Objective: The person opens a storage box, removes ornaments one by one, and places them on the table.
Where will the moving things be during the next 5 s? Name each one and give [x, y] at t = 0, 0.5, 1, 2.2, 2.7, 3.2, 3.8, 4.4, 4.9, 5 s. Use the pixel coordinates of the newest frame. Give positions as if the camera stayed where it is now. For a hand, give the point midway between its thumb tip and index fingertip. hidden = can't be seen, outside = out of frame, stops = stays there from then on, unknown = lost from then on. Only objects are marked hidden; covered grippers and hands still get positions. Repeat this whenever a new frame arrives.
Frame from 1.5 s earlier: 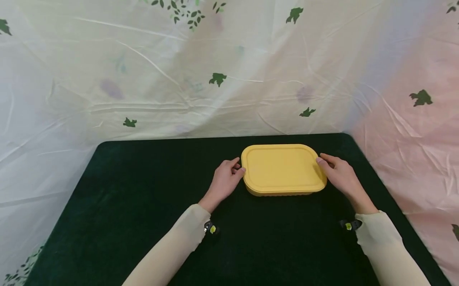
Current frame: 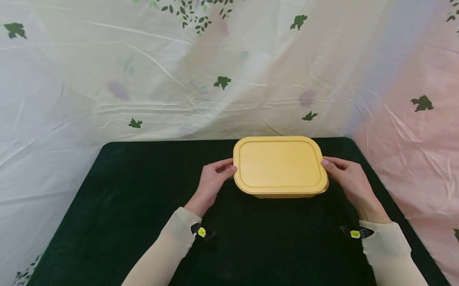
yellow plastic lid: [280, 164] [263, 166] [244, 170] [190, 172] [170, 172] [164, 174] [161, 177] [163, 179] stops
left hand: [237, 163] [219, 166] [197, 169] [146, 171] [129, 170] [124, 173] [123, 176] [125, 181] stops
right hand: [322, 158] [309, 162] [290, 165] [237, 169] [213, 173] [205, 173] [200, 176] stops

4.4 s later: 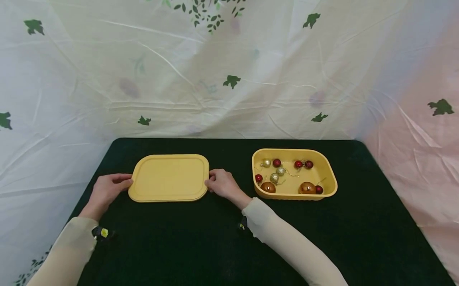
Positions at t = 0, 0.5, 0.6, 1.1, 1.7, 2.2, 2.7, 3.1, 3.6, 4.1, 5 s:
left hand: [133, 178] [135, 179] [135, 179] [134, 174] [173, 158] [215, 161] [252, 171] unknown
right hand: [206, 178] [207, 177] [207, 177] [208, 176] [228, 174] [263, 176] [296, 170] [302, 173] [302, 183] [303, 183] [307, 187]

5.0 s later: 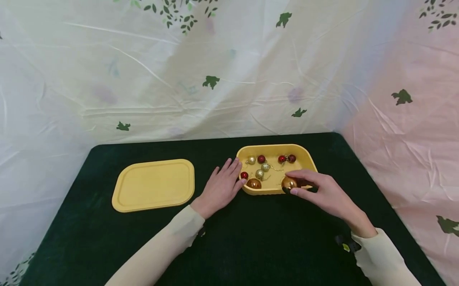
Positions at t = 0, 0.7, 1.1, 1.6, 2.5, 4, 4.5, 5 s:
large shiny bronze ball ornament: [289, 184] [264, 207] [254, 214] stops
right hand: [291, 182] [263, 209] [252, 214] [249, 218] [263, 198] [253, 178] [251, 179] [251, 182]

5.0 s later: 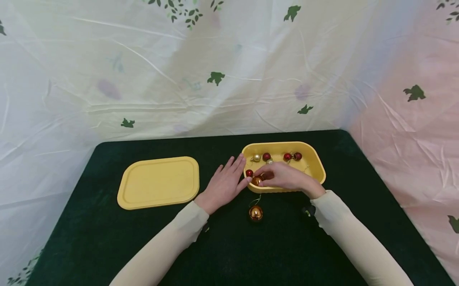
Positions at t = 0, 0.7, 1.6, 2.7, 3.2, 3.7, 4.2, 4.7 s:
large shiny bronze ball ornament: [258, 180] [265, 175] [277, 182] [281, 207] [278, 210] stops
right hand: [256, 180] [266, 173] [281, 179] [285, 206] [280, 210] [279, 209] [294, 185] [280, 169]

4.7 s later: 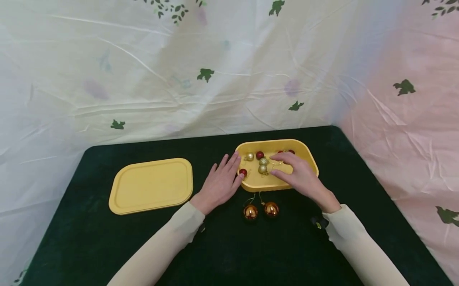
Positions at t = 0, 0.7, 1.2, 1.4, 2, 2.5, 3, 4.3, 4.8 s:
small glittery gold ball ornament: [263, 169] [263, 169] [260, 164] [261, 163] [266, 158] [275, 160] [283, 162] [292, 186] [288, 196]
right hand: [271, 165] [261, 165] [259, 163] [260, 163] [265, 157] [274, 160] [283, 162] [294, 184] [288, 193]

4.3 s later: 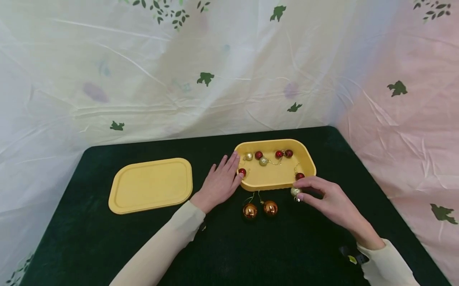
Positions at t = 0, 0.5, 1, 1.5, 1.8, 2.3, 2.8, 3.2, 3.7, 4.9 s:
small glittery gold ball ornament: [296, 191] [292, 200] [286, 204] stops
right hand: [297, 189] [291, 198] [286, 202] [284, 203] [284, 204] [283, 203] [297, 191] [286, 173] [259, 165] [240, 172]

